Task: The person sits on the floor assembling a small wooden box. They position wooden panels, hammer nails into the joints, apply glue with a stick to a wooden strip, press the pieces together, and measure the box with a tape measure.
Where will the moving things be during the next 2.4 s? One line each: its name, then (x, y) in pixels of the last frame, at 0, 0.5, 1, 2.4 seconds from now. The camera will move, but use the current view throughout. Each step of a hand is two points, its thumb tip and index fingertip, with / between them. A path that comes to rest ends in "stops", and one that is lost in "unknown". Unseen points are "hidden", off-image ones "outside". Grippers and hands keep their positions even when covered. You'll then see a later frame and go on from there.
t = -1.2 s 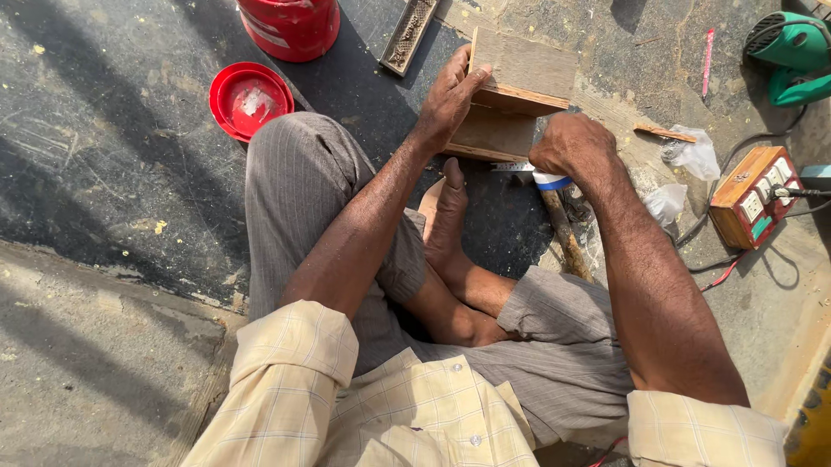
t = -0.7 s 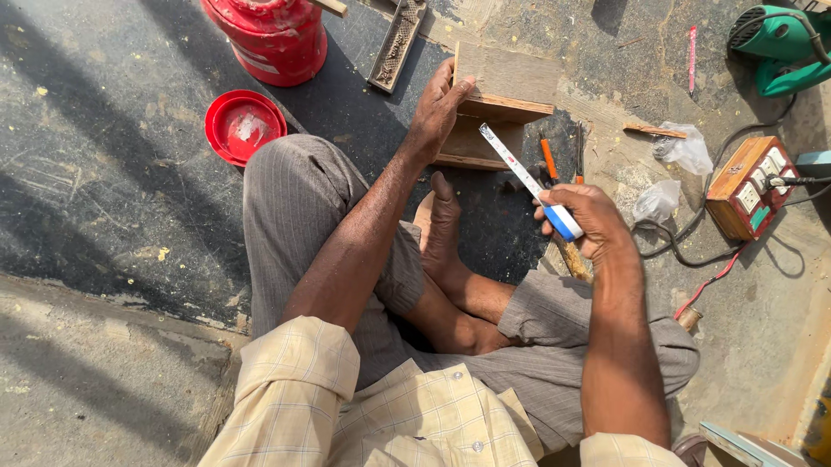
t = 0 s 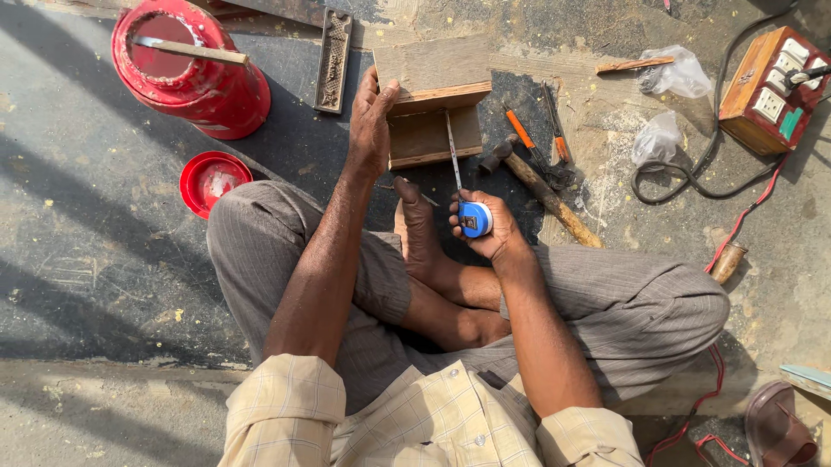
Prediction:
blue and white tape measure: (474, 219) (549, 138) (537, 74) (471, 178)
left hand: (394, 83)/(396, 60) (401, 75)/(398, 48) (398, 64)/(400, 39) (402, 81)/(406, 60)
right hand: (464, 183)/(451, 190) (538, 112)/(546, 116) (522, 54)/(535, 49) (468, 142)/(458, 150)

